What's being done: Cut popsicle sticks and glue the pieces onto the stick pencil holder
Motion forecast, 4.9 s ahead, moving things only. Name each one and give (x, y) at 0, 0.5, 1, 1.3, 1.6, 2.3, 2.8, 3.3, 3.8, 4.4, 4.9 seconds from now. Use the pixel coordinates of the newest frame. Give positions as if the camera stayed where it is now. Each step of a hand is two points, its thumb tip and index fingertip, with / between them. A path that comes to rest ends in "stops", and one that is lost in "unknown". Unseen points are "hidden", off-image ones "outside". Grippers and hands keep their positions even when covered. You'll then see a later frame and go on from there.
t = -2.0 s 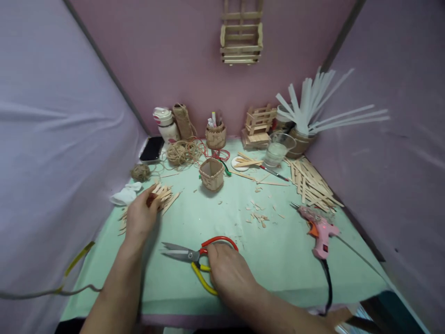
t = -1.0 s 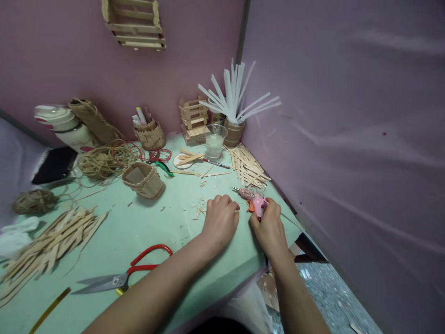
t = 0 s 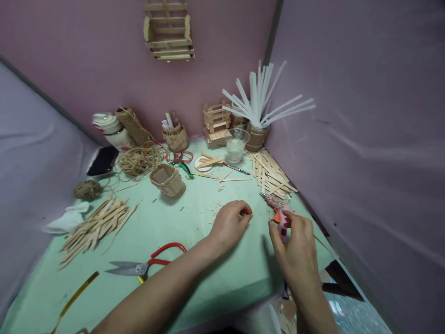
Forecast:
small cut popsicle stick piece: (249, 215) (194, 209) (191, 210) (188, 207) (193, 208) (192, 209) (187, 206) stops
small cut popsicle stick piece: hidden hidden (195, 208) (198, 205) (199, 203) (195, 209) (233, 185) hidden hidden hidden hidden
small cut popsicle stick piece: hidden hidden hidden hidden hidden hidden (215, 189) (214, 188) (198, 193) (188, 201) (188, 204)
left hand: (249, 215)/(252, 217) (194, 207)/(194, 207) (189, 210)/(192, 210) (189, 207)/(190, 204) (193, 208)/(194, 209) (194, 207)/(195, 211) (189, 204)/(189, 208) stops
right hand: (272, 222)/(280, 210) (201, 201)/(199, 199) (198, 205)/(197, 211) (201, 203)/(202, 209) (202, 201)/(202, 206) (196, 207)/(197, 213) (236, 186)/(234, 187) (220, 188)/(218, 192) (203, 190)/(205, 195) (194, 201)/(196, 200) (195, 203)/(197, 203)

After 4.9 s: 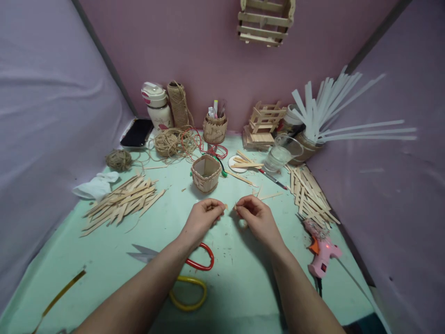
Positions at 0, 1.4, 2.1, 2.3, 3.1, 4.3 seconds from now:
right hand: (237, 206)/(237, 206) (231, 207)/(230, 210) (230, 207)/(228, 211) (231, 207)/(228, 210) (232, 207)/(229, 209) (234, 209)/(231, 213)

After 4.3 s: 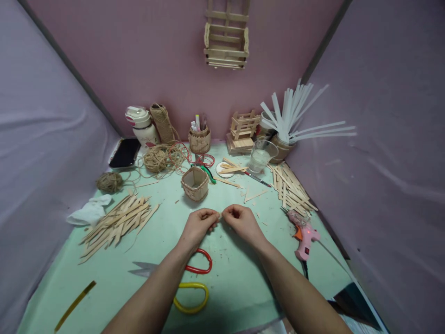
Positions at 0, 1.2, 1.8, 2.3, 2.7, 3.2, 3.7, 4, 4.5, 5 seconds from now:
red and yellow scissors: (181, 275) (181, 275) (173, 277) (180, 251) (174, 247) stops
small cut popsicle stick piece: (220, 216) (225, 218) (194, 198) (201, 201) (231, 209) (226, 208) (223, 206) (226, 207) (226, 208) (223, 207)
small cut popsicle stick piece: hidden hidden hidden hidden hidden (248, 211) (242, 198) (238, 199) (230, 208) hidden
left hand: (221, 214)/(219, 216) (227, 215)/(224, 217) (195, 200)/(192, 199) (201, 202)/(198, 202) (235, 209)/(227, 210) (229, 205)/(224, 209) (224, 202)/(222, 208) (226, 204)/(225, 209) (226, 205)/(225, 208) (224, 206)/(222, 206)
right hand: (225, 213)/(223, 217) (230, 220)/(228, 221) (187, 292)/(190, 276) (186, 263)/(187, 255) (225, 265)/(230, 280) (255, 212)/(250, 210) (242, 189)/(244, 190) (239, 192)/(242, 191) (233, 197)/(236, 199) (229, 203)/(234, 198)

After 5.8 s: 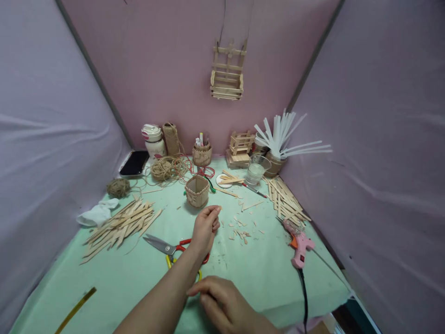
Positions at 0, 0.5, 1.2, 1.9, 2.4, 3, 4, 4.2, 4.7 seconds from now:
red and yellow scissors: (174, 250) (174, 250) (174, 250) (174, 250) (182, 255) (175, 249) stops
pink hot glue gun: (301, 241) (301, 241) (301, 241) (301, 241) (301, 241) (301, 241) (301, 243) (288, 248) (271, 255)
small cut popsicle stick piece: (220, 208) (223, 209) (224, 215) (216, 219) (180, 209) (208, 216) (223, 226) (225, 228) (228, 233)
left hand: (221, 207)/(220, 208) (225, 210)/(222, 212) (228, 218)/(223, 215) (220, 222)/(215, 218) (183, 210)/(178, 209) (211, 218)/(205, 214) (227, 228)/(221, 224) (230, 232)/(224, 227) (232, 237)/(228, 231)
right hand: (202, 299)/(185, 299) outside outside (222, 312)/(219, 309) (203, 277)/(200, 279) (278, 260)/(275, 260) (295, 259)/(297, 261) (285, 265)/(282, 262) (268, 268)/(256, 267)

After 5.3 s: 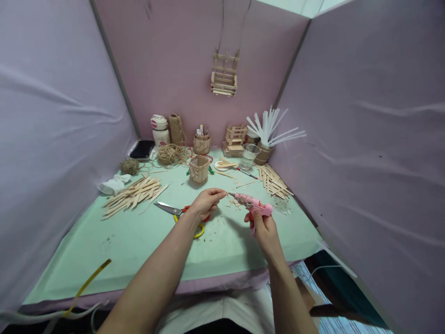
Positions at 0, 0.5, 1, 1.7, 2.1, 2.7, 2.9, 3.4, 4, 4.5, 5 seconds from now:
pink hot glue gun: (256, 207) (256, 207) (256, 206) (256, 207) (255, 207) (255, 208) (266, 206) (283, 207) (280, 204) (282, 208) (282, 208)
small cut popsicle stick piece: hidden hidden hidden hidden hidden hidden hidden hidden hidden (254, 196) (238, 188)
right hand: (255, 208)/(247, 218) (256, 208)/(249, 220) (255, 208)/(249, 221) (255, 208)/(250, 219) (255, 209)/(249, 220) (254, 210)/(249, 224) (266, 205)/(258, 215) (282, 203)/(280, 204) (271, 205)/(269, 202) (256, 195)/(253, 196) (241, 189)/(238, 191)

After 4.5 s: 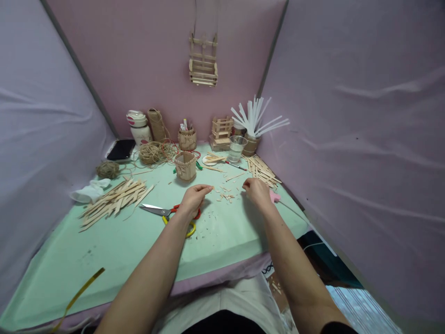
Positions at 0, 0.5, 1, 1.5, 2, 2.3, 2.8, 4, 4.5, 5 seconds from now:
small cut popsicle stick piece: (243, 188) (227, 182) (217, 188) (216, 189) (215, 189) stops
right hand: (246, 187)/(243, 189) (230, 183)/(227, 185) (217, 185)/(217, 188) (217, 185)/(216, 187) (216, 185)/(216, 187) (215, 186)/(215, 187) (215, 186)/(215, 188) (217, 185)/(215, 188) (214, 184)/(214, 189) (212, 186)/(213, 191)

